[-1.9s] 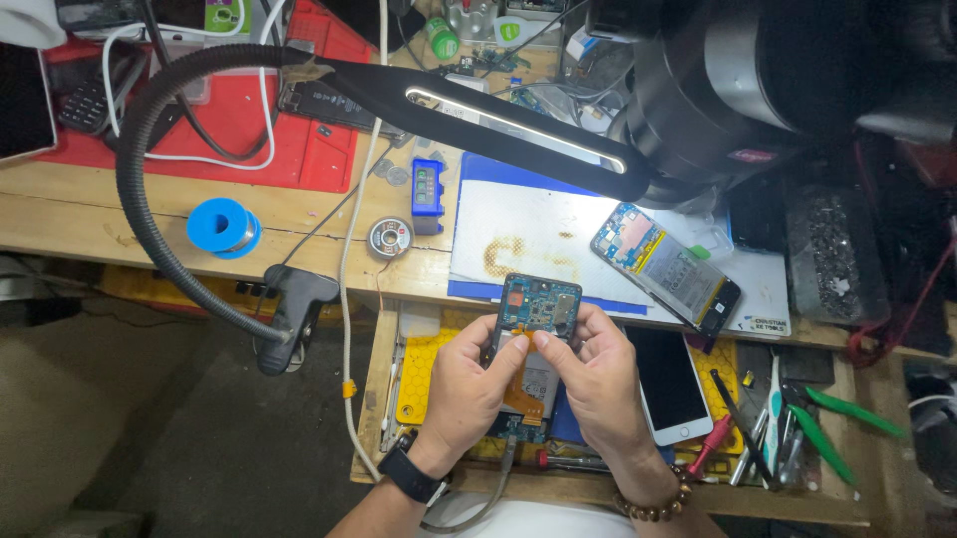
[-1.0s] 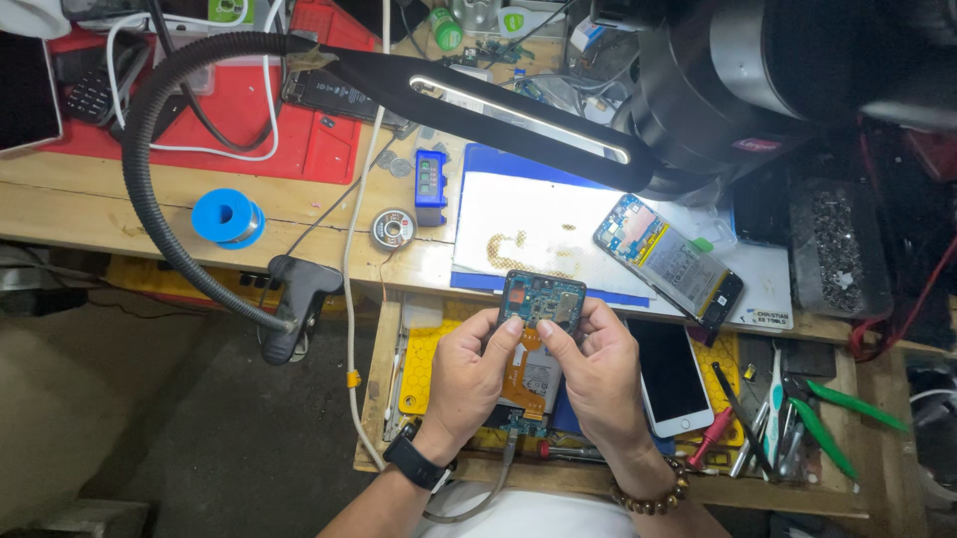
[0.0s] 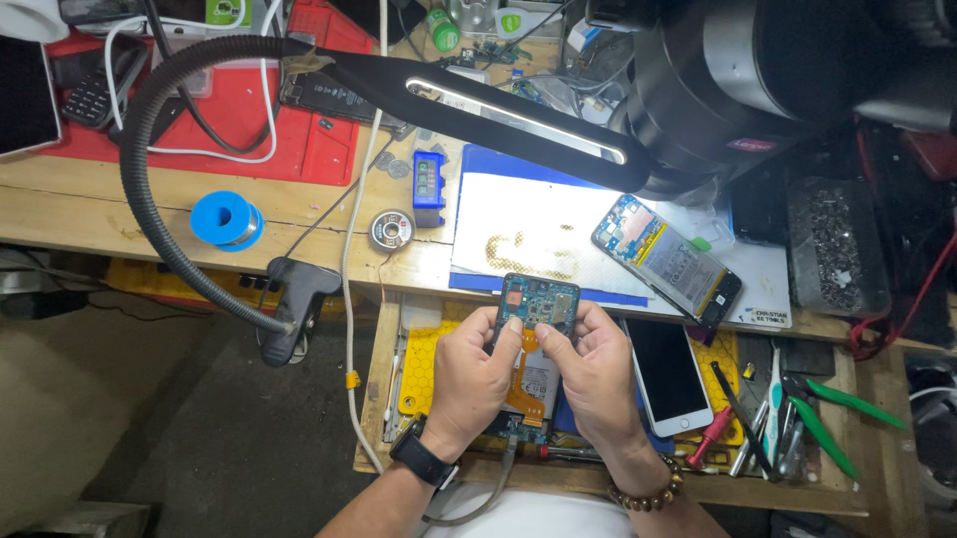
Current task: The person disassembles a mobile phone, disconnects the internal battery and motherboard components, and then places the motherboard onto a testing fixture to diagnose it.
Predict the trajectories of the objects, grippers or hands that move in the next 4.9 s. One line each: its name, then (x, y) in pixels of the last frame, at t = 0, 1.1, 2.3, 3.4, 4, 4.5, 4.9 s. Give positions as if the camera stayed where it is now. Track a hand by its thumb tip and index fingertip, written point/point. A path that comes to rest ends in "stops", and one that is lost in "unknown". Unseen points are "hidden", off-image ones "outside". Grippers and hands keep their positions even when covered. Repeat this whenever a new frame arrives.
opened phone with orange flex cable: (529, 362) (533, 369) (535, 369) (507, 353) (509, 342) (488, 316) (489, 315)
blue phone motherboard: (538, 303) (540, 306) (543, 307) (493, 291) (494, 281) (456, 258) (459, 257)
beige USB charging cable: (508, 454) (508, 454) (508, 454) (508, 454) (508, 454) (531, 408) (531, 411)
left hand: (520, 321)/(525, 327) (530, 328)/(529, 331) (534, 331)/(530, 335) (499, 313)/(506, 299) (499, 305)/(506, 292) (470, 277)/(473, 264) (472, 277)/(473, 262)
right hand: (542, 328)/(543, 311) (540, 328)/(535, 303) (548, 330)/(539, 305) (537, 349)/(530, 312) (530, 361)/(516, 342) (532, 398)/(534, 391) (533, 395)/(542, 387)

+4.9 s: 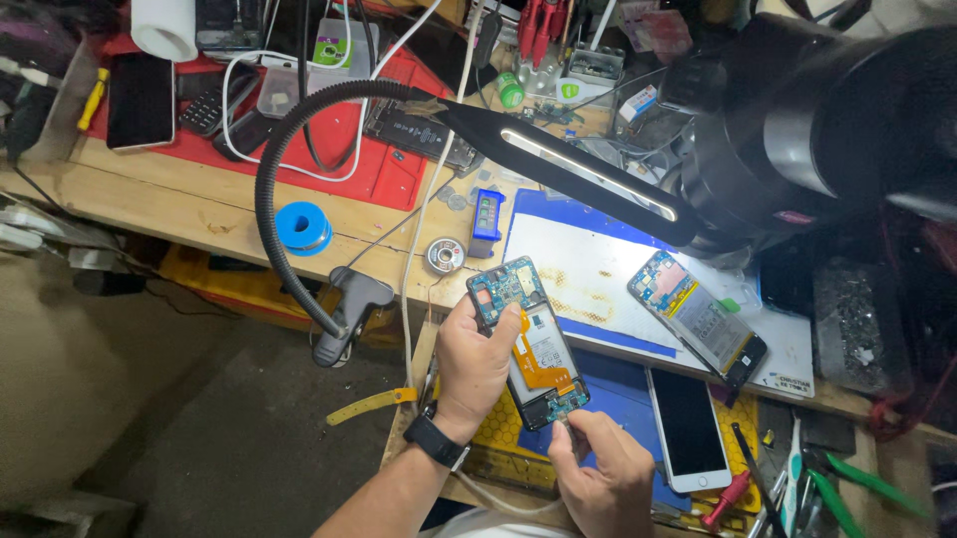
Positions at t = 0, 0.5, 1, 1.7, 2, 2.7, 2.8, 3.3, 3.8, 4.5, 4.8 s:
opened phone with orange flex cable: (528, 344) (516, 325) (517, 325) (520, 328) (524, 328) (528, 336) (533, 342) (541, 357) stops
blue phone motherboard: (507, 287) (489, 270) (491, 272) (497, 274) (501, 274) (505, 284) (512, 286) (527, 298) stops
beige USB charging cable: (567, 433) (566, 425) (568, 420) (566, 418) (568, 419) (575, 426) (580, 439) (577, 450) stops
left hand: (517, 306)/(518, 294) (501, 287)/(500, 275) (502, 289)/(502, 280) (508, 294)/(507, 279) (511, 297)/(511, 280) (514, 306)/(516, 294) (519, 308)/(523, 296) (535, 317)/(541, 305) stops
right hand: (558, 427)/(568, 421) (559, 438)/(561, 417) (560, 435)/(565, 433) (560, 431)/(565, 431) (560, 428)/(564, 430) (563, 421)/(578, 390) (572, 402)/(583, 366) (556, 343)/(554, 315) stops

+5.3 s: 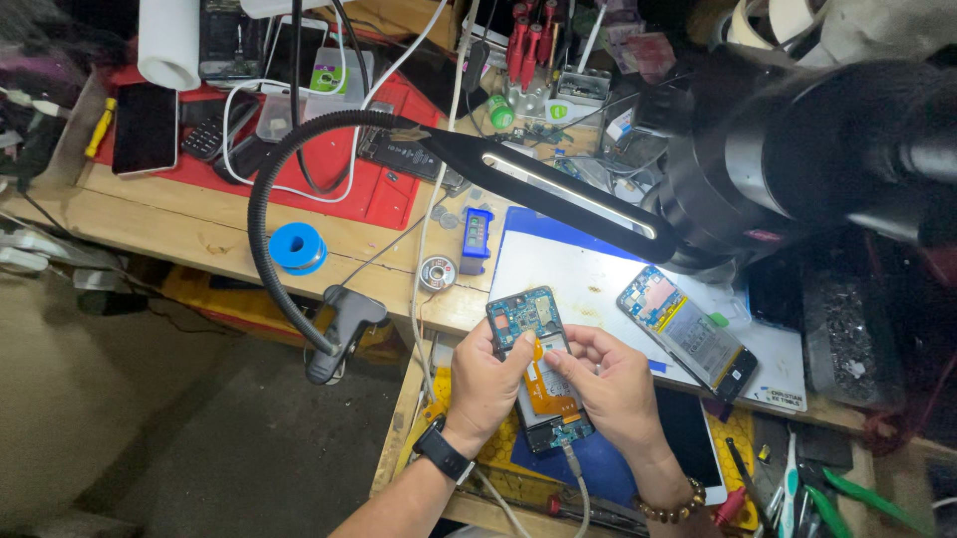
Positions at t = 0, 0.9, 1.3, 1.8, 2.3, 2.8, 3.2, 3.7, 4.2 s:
beige USB charging cable: (573, 462) (573, 462) (573, 462) (580, 464) (579, 467) (579, 468) (581, 472) (553, 503) (519, 532)
left hand: (531, 335)/(535, 321) (531, 335)/(534, 323) (530, 334)/(533, 322) (532, 332)/(535, 321) (529, 332)/(532, 321) (527, 334)/(530, 326) (528, 335)/(530, 327) (527, 328)/(529, 318) (545, 361)/(545, 333)
right hand: (553, 358)/(550, 332) (553, 357)/(549, 332) (564, 374)/(566, 342) (561, 471)/(599, 451) (561, 456)/(578, 450) (568, 457)/(584, 451) (570, 455)/(582, 450) (546, 516)/(548, 501) (556, 466)/(557, 455)

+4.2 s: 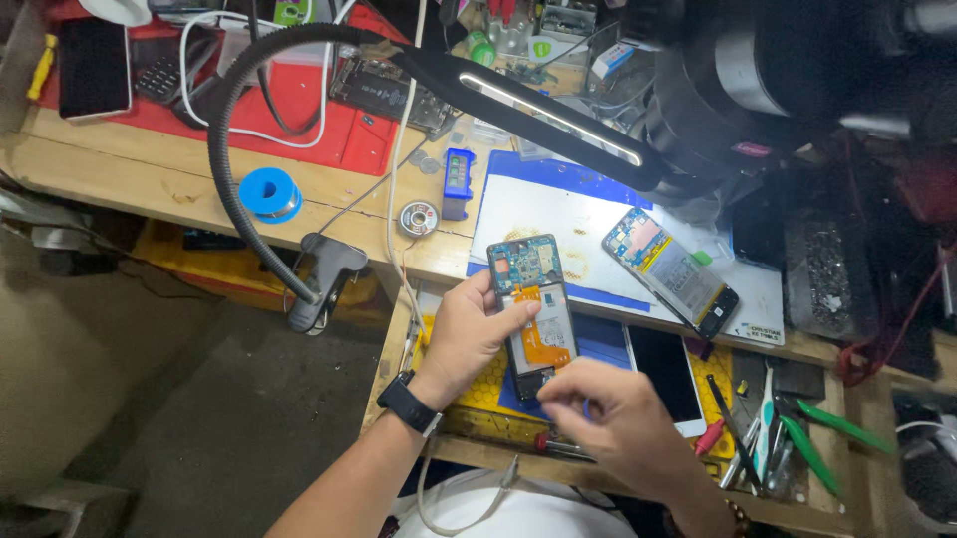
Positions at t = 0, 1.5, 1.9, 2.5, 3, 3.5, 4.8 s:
opened phone with orange flex cable: (534, 315) (547, 383) (542, 392) (537, 403) (546, 413) stops
blue phone motherboard: (525, 262) (554, 313) (551, 327) (548, 333) (556, 341) (555, 352) (582, 345)
left hand: (534, 306)/(535, 279) (556, 359)/(557, 335) (549, 371)/(551, 347) (549, 386)/(551, 355) (558, 390)/(557, 359) (553, 402)/(555, 377) (554, 394)/(556, 364)
right hand: (545, 408)/(546, 397) (561, 347)/(566, 337) (558, 362)/(566, 360) (546, 341)/(559, 329) (554, 335)/(565, 326) (552, 345)/(557, 338) (577, 353)/(576, 357)

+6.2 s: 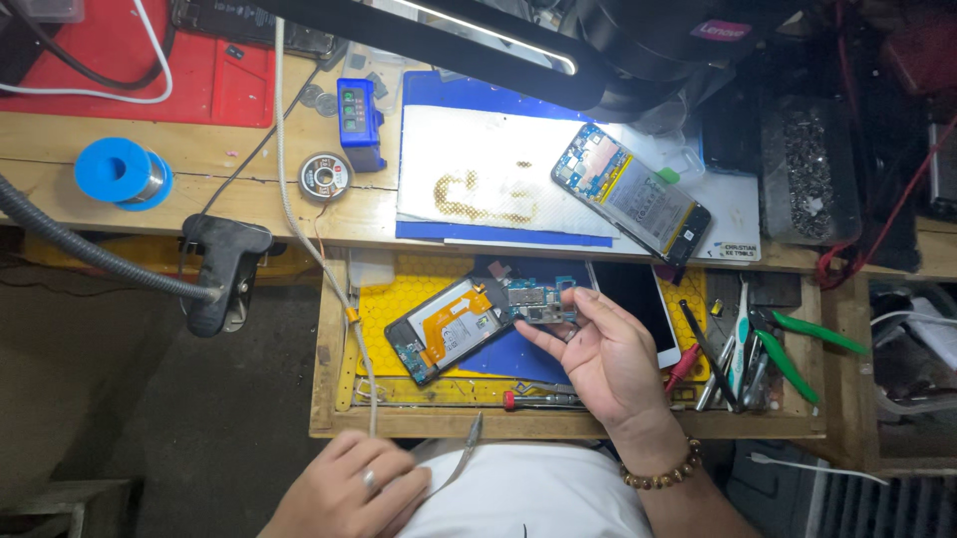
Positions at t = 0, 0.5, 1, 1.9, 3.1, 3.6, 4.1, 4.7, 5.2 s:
blue phone motherboard: (540, 300) (515, 294) (511, 294) (505, 308) (484, 241) (478, 227) (476, 201) (469, 192) (481, 194)
beige USB charging cable: (467, 447) (292, 427) (271, 409) (280, 228) stops
green-handled cutters: (790, 341) (790, 341) (790, 341) (790, 341) (817, 372) (581, 307) (561, 273) (583, 297) (614, 342)
left hand: (424, 492)/(419, 473) (325, 506)/(287, 511) (291, 484)/(260, 479) (501, 327)/(505, 304) (480, 247)/(484, 233) (476, 236)/(479, 219) (473, 212)/(461, 167) (470, 202)/(449, 158) (482, 207)/(459, 160)
right hand: (588, 294)/(574, 297) (560, 284)/(546, 286) (554, 280)/(542, 283) (533, 310)/(536, 299) (809, 359)/(794, 357) (573, 338)/(583, 297) (544, 285)/(547, 263) (567, 333)/(574, 289) (600, 354)/(587, 327)

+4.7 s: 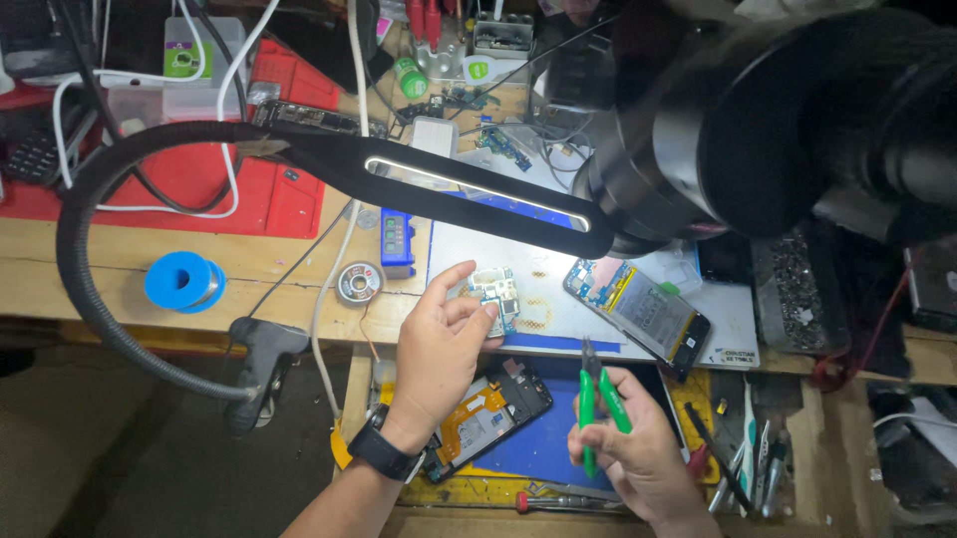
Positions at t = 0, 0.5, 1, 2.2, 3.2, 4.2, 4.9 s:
blue phone motherboard: (493, 297) (504, 300) (505, 300) (507, 298) stops
green-handled cutters: (597, 396) (628, 443) (692, 327) (824, 373) (782, 297) (580, 353) (580, 352)
opened phone with yellow-edged battery: (637, 308) (637, 308) (640, 305) (771, 312) (739, 264) stops
left hand: (494, 308)/(476, 266) (504, 313)/(485, 270) (508, 313)/(491, 271) (511, 311)/(494, 271) (517, 313)/(509, 271) (511, 310)/(502, 271) (512, 310)/(500, 272)
right hand: (582, 431)/(587, 385) (615, 454)/(601, 425) (645, 353)/(683, 300) (744, 360)/(779, 359) (733, 284)/(770, 290) (565, 363)/(580, 323) (565, 362)/(580, 320)

